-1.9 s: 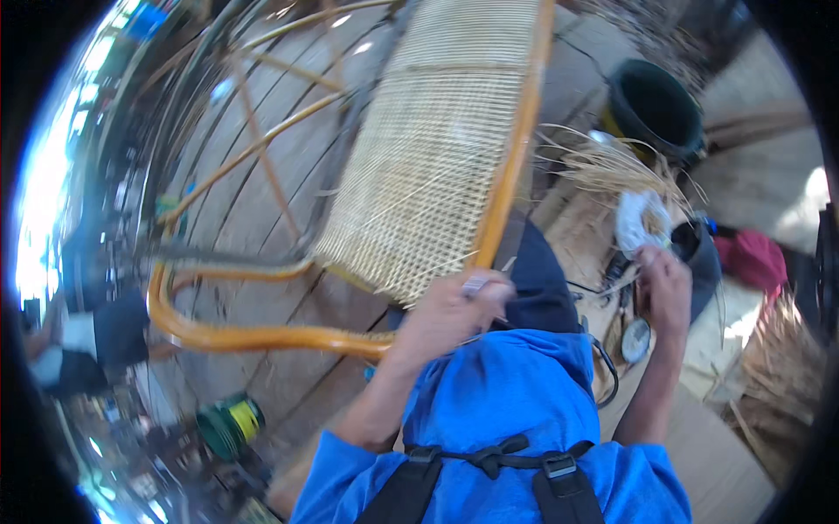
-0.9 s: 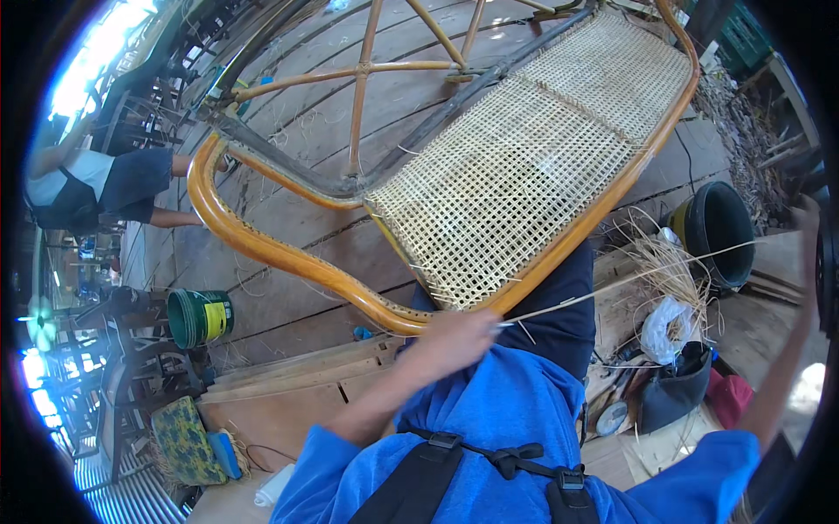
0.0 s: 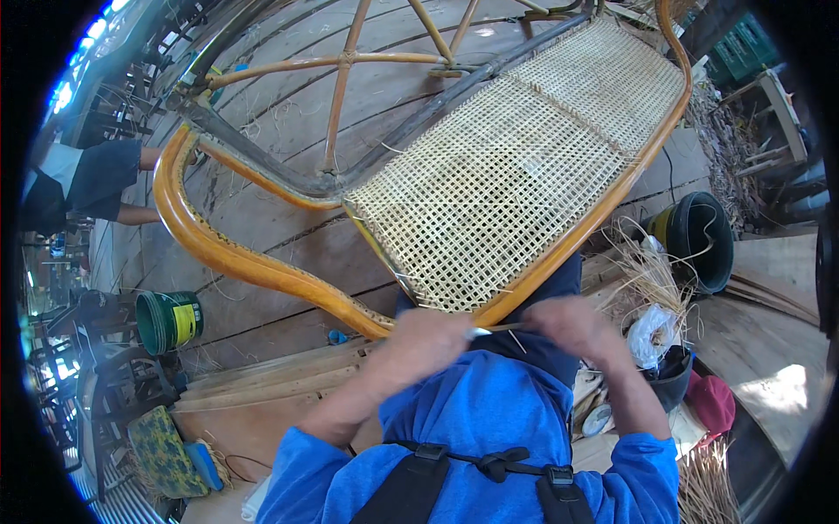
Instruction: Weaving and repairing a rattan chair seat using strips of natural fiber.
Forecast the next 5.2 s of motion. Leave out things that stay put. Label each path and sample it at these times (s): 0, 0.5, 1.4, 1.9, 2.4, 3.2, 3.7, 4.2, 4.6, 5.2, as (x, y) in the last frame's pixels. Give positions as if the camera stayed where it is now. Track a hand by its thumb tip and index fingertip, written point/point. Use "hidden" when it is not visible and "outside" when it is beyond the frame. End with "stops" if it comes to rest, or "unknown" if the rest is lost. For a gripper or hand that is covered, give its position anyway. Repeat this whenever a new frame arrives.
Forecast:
small dark-handled knife: (472, 334) (490, 341) (476, 342) (414, 315) (372, 318) (494, 268) (446, 219) (516, 230) (469, 209) (473, 199)
long thin rattan strip: (505, 327) (374, 348) (596, 365) (488, 309) (493, 315) (517, 287) (541, 263) (560, 243) (561, 247) (551, 242)
left hand: (467, 339)/(460, 340) (475, 342)/(468, 341) (470, 345)/(461, 343) (417, 321)/(414, 317) (389, 336)/(388, 335) (498, 273)/(487, 266) (471, 169)/(468, 191) (507, 231)/(495, 232) (522, 226)/(513, 228) (533, 234)/(518, 228)
right hand: (539, 333)/(531, 319) (516, 329)/(511, 316) (501, 344)/(500, 339) (535, 308)/(534, 305) (577, 306)/(575, 303) (545, 296)/(544, 287) (674, 238)/(673, 232) (575, 245)/(576, 250) (570, 252)/(573, 260) (558, 247)/(565, 253)

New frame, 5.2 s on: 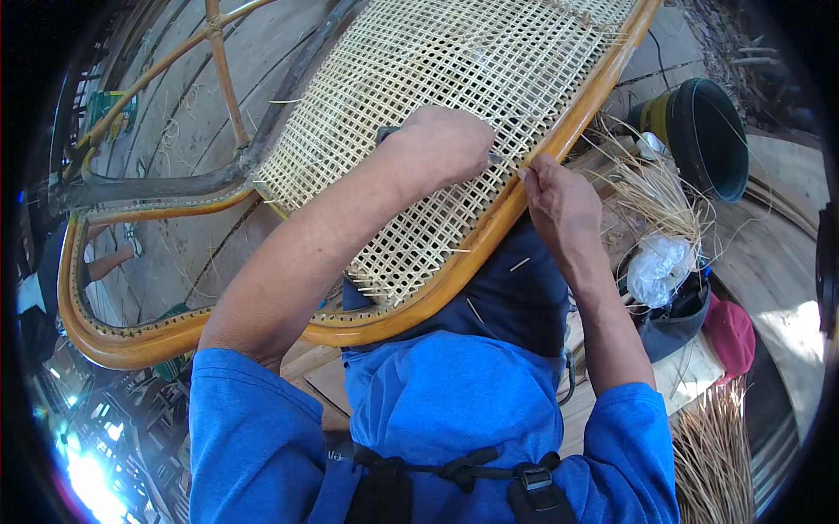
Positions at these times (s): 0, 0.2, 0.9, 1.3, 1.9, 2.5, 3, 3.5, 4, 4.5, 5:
small dark-handled knife: (389, 135) (403, 136) (387, 136) (378, 137) (393, 145) (321, 163) (420, 146) (389, 136) (276, 156) (371, 142) (365, 134)
long thin rattan strip: (516, 166) (519, 171) (453, 154) (503, 165) (502, 165) (469, 162) (453, 150) (582, 176) (440, 162) (568, 171) (560, 173)
left hand: (486, 162)/(465, 156) (482, 159)/(468, 157) (415, 155)/(369, 159) (455, 155)/(447, 157) (479, 160)/(462, 160) (424, 153)/(400, 156) (413, 153)/(382, 157) (453, 162)/(453, 163) (401, 155)/(380, 152) (443, 164)/(436, 165) (438, 154)/(435, 150)
right hand: (527, 173)/(539, 179) (527, 176)/(536, 180) (485, 158)/(492, 147) (516, 167)/(528, 177) (516, 172)/(523, 176) (521, 167)/(509, 156) (455, 159)/(468, 156) (506, 177)/(516, 186) (466, 144)/(475, 138) (490, 177)/(498, 180) (480, 167)/(482, 162)

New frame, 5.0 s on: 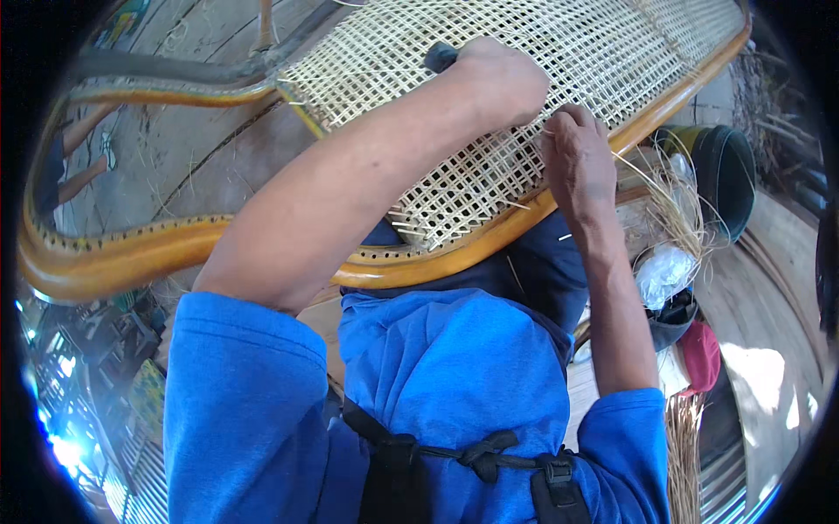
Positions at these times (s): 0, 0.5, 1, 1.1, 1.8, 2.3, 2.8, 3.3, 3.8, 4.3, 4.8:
small dark-handled knife: (442, 58) (461, 76) (479, 86) (472, 85) (385, 77) (334, 82) (291, 80) (503, 141) (503, 91) (397, 95) (462, 73)
long thin rattan strip: (627, 164) (572, 134) (586, 141) (581, 139) (519, 119) (476, 113) (464, 110) (638, 143) (642, 156) stops
left hand: (518, 103)/(510, 99) (460, 87)/(432, 83) (488, 100)/(460, 112) (484, 103)/(457, 118) (400, 85)/(387, 102) (341, 97)/(323, 105) (300, 96)/(288, 95) (487, 179)/(432, 172) (510, 102)/(497, 119) (481, 103)/(470, 107) (506, 107)/(504, 111)
right hand: (552, 131)/(554, 126) (604, 133)/(609, 130) (617, 155)/(619, 157) (620, 157)/(623, 162) (613, 147)/(622, 155) (609, 147)/(620, 157) (603, 140)/(620, 153) (521, 113)/(484, 82) (756, 169)/(740, 152) (538, 132)/(551, 142) (558, 151)/(564, 164)

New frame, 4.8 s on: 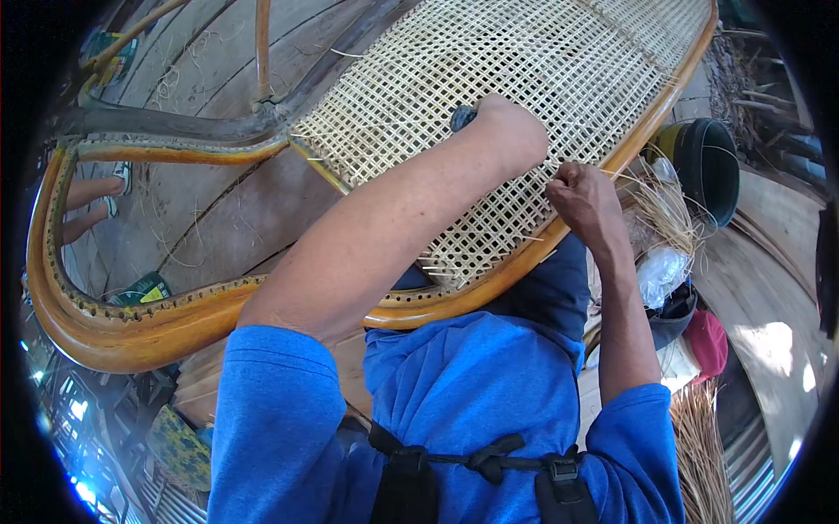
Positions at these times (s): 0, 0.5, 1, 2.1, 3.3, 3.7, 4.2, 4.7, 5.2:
small dark-handled knife: (464, 119) (415, 108) (419, 122) (340, 110) (411, 122) (331, 126) (465, 140) (425, 113) (382, 115)
long thin rattan strip: (627, 177) (620, 175) (608, 173) (589, 172) (601, 171) (480, 150) (592, 173) (587, 165) (578, 165)
left hand: (508, 148)/(505, 150) (488, 133)/(468, 127) (482, 148)/(480, 148) (447, 140)/(418, 139) (482, 155)/(478, 142) (425, 145)/(406, 139) (448, 142)/(429, 142) (479, 148)/(481, 146) (436, 141)/(438, 135)
right hand: (557, 182)/(563, 192) (538, 166)/(544, 167) (528, 167)/(531, 174) (491, 139)/(493, 141) (512, 160)/(520, 162) (502, 139)/(508, 138) (482, 150)/(487, 156) (502, 164)/(507, 171) (487, 139)/(497, 138)

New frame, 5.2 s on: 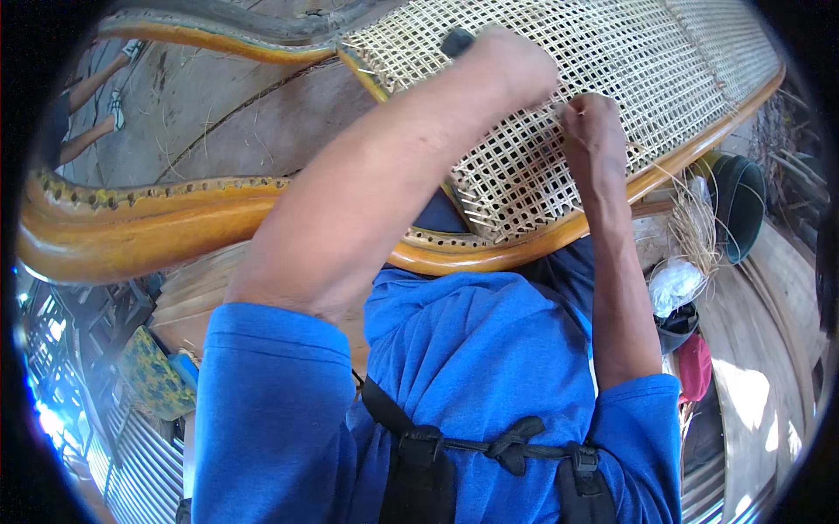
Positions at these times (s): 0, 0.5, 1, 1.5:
small dark-handled knife: (459, 43) (447, 48) (502, 31) (513, 44)
left hand: (511, 84)/(511, 81) (513, 87)/(514, 87) (549, 90)/(549, 91) (552, 105)/(555, 100)
right hand: (563, 100)/(571, 103) (552, 125)/(551, 132) stops

